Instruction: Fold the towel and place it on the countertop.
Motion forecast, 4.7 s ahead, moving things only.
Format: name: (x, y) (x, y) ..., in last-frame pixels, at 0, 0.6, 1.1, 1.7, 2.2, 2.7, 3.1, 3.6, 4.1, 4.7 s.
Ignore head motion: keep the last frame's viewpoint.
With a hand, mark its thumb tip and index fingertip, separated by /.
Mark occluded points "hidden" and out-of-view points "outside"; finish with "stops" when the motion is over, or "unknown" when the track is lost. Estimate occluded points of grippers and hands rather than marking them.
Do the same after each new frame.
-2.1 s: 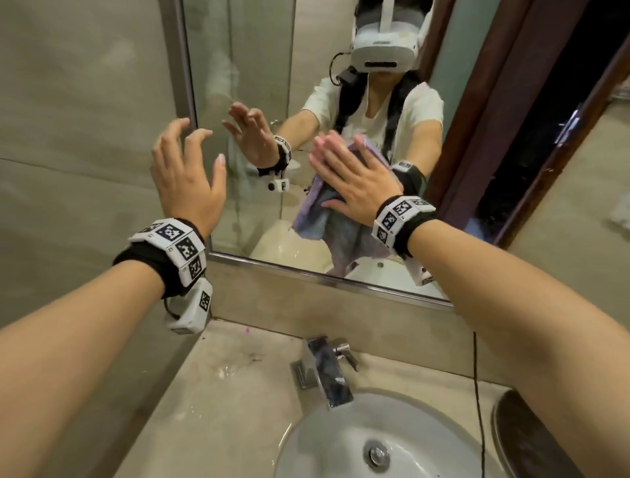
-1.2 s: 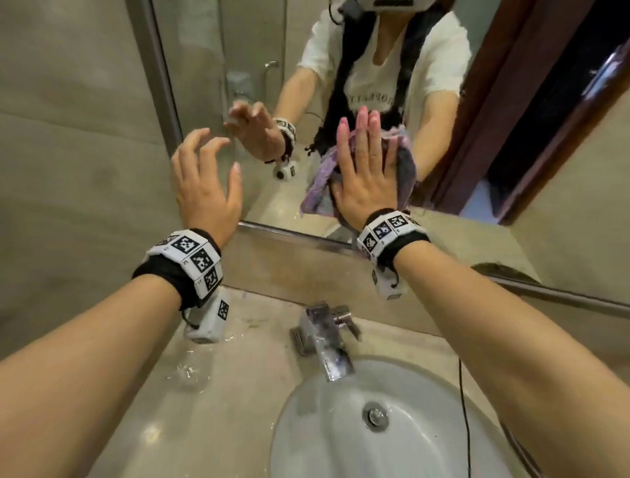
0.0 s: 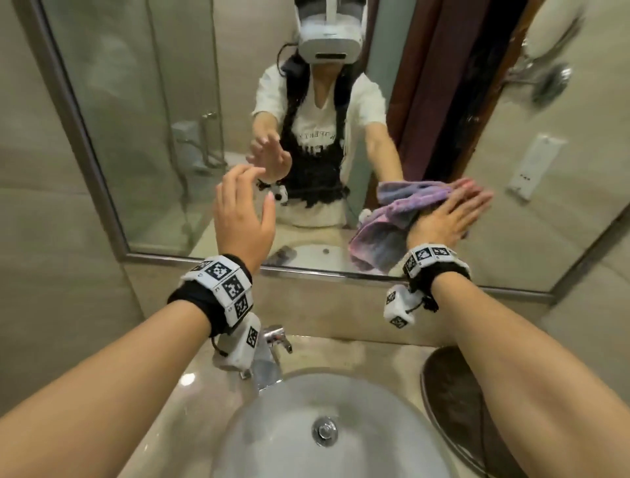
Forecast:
purple and blue striped towel: (408, 219) (449, 118) (582, 17) outside (584, 57) (584, 15) (451, 201) (463, 267) (543, 275) (531, 283)
left hand: (269, 193)/(261, 173) (313, 166)/(303, 145) (404, 113)/(388, 92) (508, 61)/(498, 33) (556, 39)/(547, 16) (512, 49)/(500, 36) (408, 190)/(394, 181) (419, 238)/(406, 227) (460, 254)/(449, 239) (445, 259)/(434, 247)
right hand: (444, 204)/(471, 184) (420, 112)/(457, 61) outside outside (567, 39)/outside outside (424, 198)/(412, 167) (434, 260)/(429, 234) (559, 254)/(569, 244) (550, 283)/(552, 278)

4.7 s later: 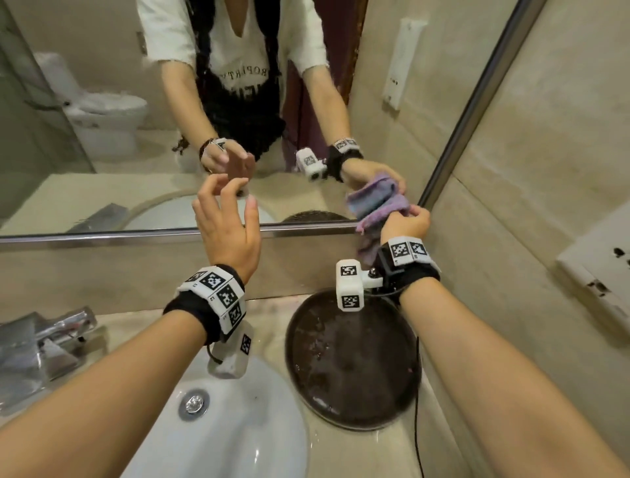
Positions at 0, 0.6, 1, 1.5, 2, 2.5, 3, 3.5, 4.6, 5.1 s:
purple and blue striped towel: (384, 212) (278, 226) (349, 219) (389, 202) outside outside outside outside hidden hidden
left hand: (249, 197)/(240, 181) (151, 215)/(147, 196) (212, 208)/(205, 189) (273, 171)/(262, 154) outside outside unknown
right hand: (401, 208)/(405, 202) (248, 227)/(277, 214) (343, 207)/(357, 211) (393, 185)/(394, 191) outside unknown

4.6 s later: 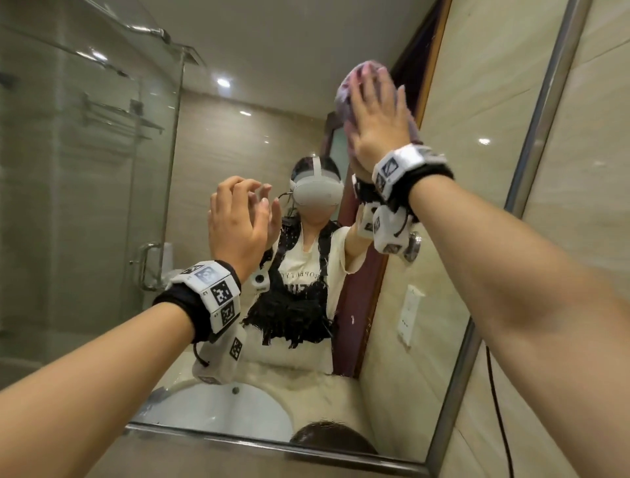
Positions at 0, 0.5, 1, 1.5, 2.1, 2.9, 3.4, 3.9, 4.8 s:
purple and blue striped towel: (372, 106) (382, 136) (308, 341) (248, 407) (109, 404) (32, 367) (15, 133) (14, 358) (138, 391)
left hand: (262, 202)/(255, 188) (261, 212)/(255, 199) (231, 318)/(226, 301) (97, 403)/(100, 383) outside outside outside outside (124, 378)/(138, 355)
right hand: (350, 126)/(354, 77) (352, 146)/(375, 103) (292, 360)/(272, 333) (242, 403)/(221, 383) (77, 414)/(62, 403) (36, 324)/(14, 344) outside (5, 372)/(2, 347) (171, 333)/(166, 321)

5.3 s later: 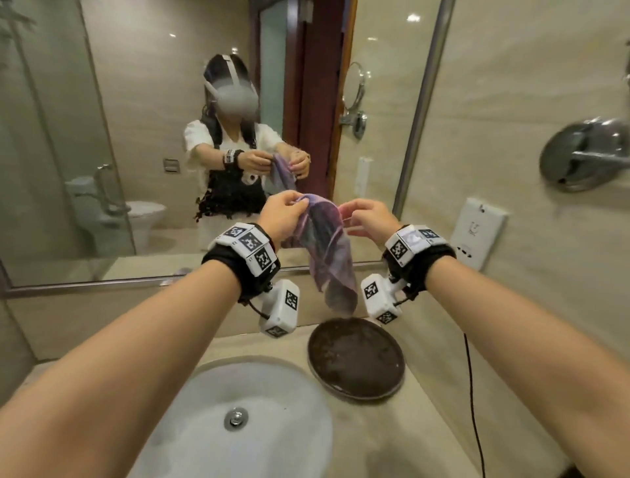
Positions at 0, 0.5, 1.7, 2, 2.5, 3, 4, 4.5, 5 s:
purple and blue striped towel: (325, 246) (352, 313) (397, 437) outside outside outside outside (395, 476) (405, 471)
left hand: (306, 201)/(313, 202) (356, 244)/(356, 256) (357, 447)/(353, 446) outside (355, 451)/(352, 452) (379, 468)/(372, 445) (350, 445)/(349, 442) (347, 429)/(347, 421) (436, 454)/(435, 452)
right hand: (354, 223)/(338, 215) (350, 294)/(360, 294) (450, 449)/(449, 446) outside (459, 453)/(452, 451) (449, 465)/(443, 451) (442, 451)/(439, 442) (447, 441)/(445, 434) outside

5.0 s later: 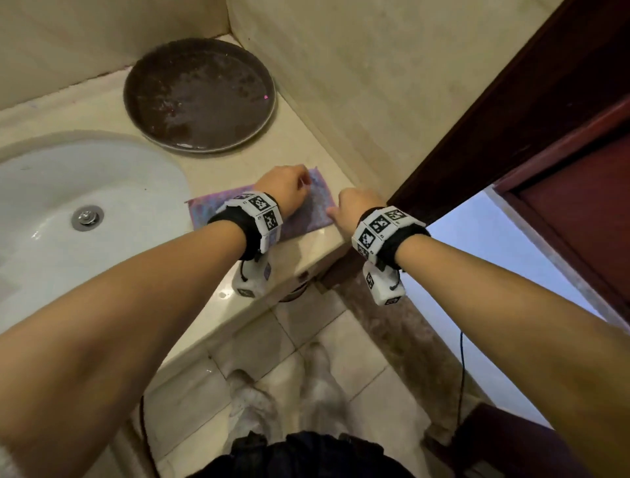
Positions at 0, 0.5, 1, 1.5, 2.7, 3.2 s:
purple and blue striped towel: (281, 207) (297, 217) (248, 222) (225, 220) (171, 48) (214, 91)
left hand: (306, 182)/(307, 181) (308, 189)/(323, 179) (259, 175)/(269, 177) (190, 204)/(204, 199) (140, 53)/(129, 45) (184, 137)/(188, 130)
right hand: (333, 208)/(346, 212) (347, 218)/(346, 224) (281, 229)/(284, 222) (224, 233)/(232, 235) (198, 8)/outside (251, 98)/(251, 99)

